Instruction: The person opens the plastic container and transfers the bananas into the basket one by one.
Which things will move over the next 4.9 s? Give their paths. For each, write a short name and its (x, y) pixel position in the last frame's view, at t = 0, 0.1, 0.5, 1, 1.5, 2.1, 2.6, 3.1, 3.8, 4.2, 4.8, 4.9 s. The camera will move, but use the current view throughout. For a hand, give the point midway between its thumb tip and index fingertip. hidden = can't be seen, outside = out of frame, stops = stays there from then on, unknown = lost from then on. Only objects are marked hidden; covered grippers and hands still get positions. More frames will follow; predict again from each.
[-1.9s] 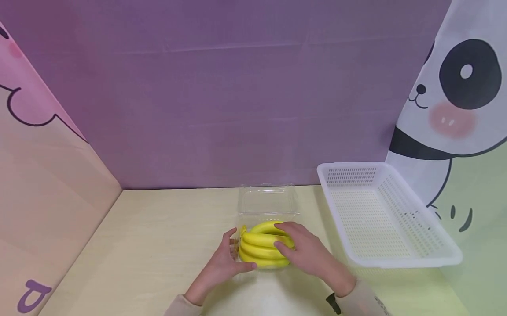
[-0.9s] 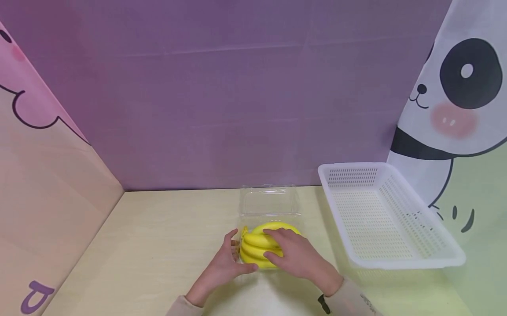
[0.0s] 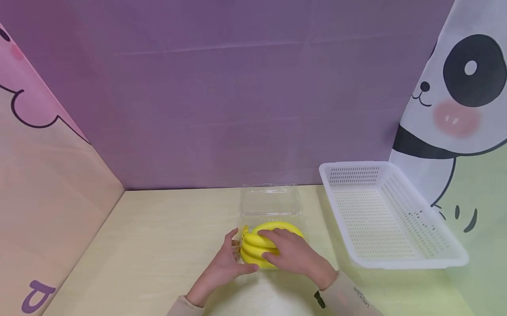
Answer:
bunch of three yellow bananas: (265, 250) (265, 250) (265, 249) (265, 249) (265, 248) (266, 245) (267, 244) (268, 244) (267, 243) (270, 239) (275, 238) (277, 237)
right hand: (254, 242) (254, 242) (255, 244) (255, 244) (257, 241) (258, 238) (260, 236) (262, 235) (263, 234) (266, 232) (272, 230) (274, 231)

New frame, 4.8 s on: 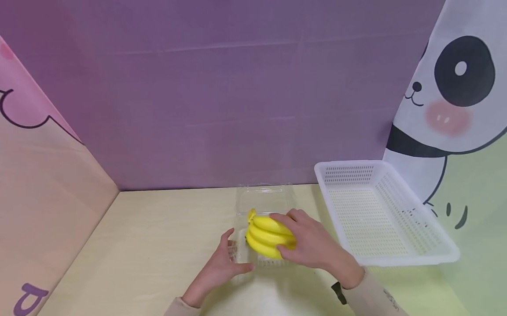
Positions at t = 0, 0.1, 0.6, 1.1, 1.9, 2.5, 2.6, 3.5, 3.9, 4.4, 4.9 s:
bunch of three yellow bananas: (271, 237) (273, 236) (281, 236) (287, 236) (297, 233) (305, 229) (307, 229) (324, 223) (331, 222) (342, 221) (355, 214)
right hand: (268, 230) (270, 230) (278, 230) (284, 231) (293, 227) (301, 225) (302, 224) (320, 220) (326, 219) (337, 218) (351, 215)

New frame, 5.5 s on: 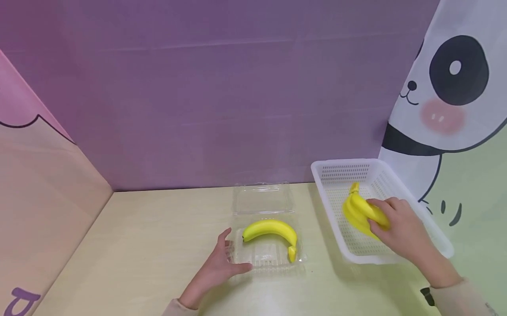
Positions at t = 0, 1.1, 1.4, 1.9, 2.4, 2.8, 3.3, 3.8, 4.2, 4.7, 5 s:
bunch of three yellow bananas: (365, 215) (383, 218) (387, 219) (392, 225) (395, 229) stops
right hand: (360, 213) (377, 209) (379, 209) (381, 212) (384, 217) (385, 218) (381, 215) (373, 211) (365, 210) (357, 211) (347, 213)

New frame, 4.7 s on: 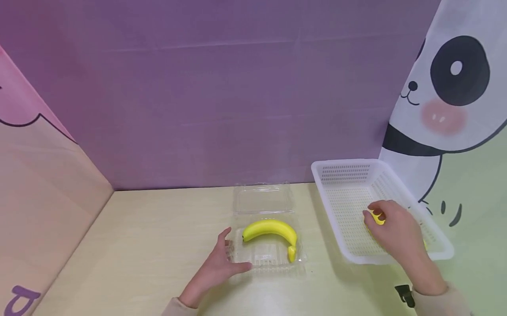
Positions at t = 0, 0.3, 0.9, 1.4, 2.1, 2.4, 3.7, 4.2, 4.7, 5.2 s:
right hand: (357, 211) (347, 213) (328, 215) (314, 217) (293, 219) (287, 218) (266, 211) (262, 215) (260, 222) (257, 225)

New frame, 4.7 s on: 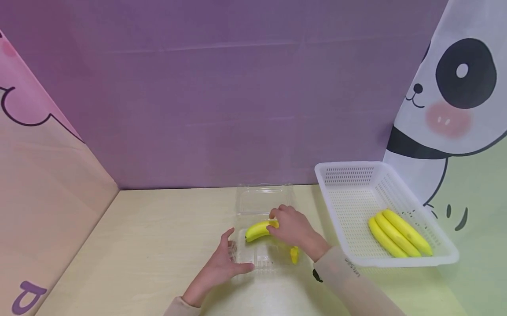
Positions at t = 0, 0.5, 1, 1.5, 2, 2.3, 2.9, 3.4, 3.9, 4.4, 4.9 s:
single yellow banana: (278, 228) (278, 229) (275, 236) (271, 242) (271, 239) (271, 236) (273, 232) (275, 227) (277, 221) (284, 214) (292, 210)
right hand: (262, 222) (260, 226) (255, 234) (252, 240) (252, 237) (252, 234) (254, 229) (257, 225) (260, 219) (267, 213) (277, 208)

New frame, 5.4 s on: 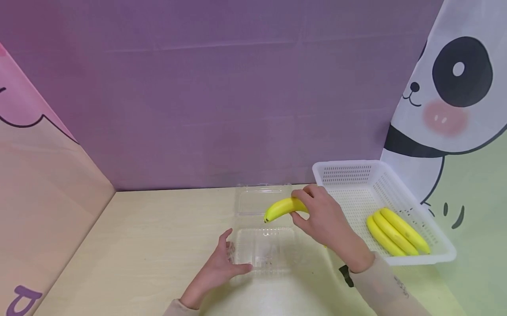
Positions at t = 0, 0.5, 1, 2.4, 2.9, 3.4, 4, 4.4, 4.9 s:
single yellow banana: (302, 205) (322, 199) (335, 198) (360, 207) (366, 209) (367, 213) (361, 221) stops
right hand: (286, 205) (305, 197) (319, 196) (343, 203) (349, 206) (353, 211) (351, 219) stops

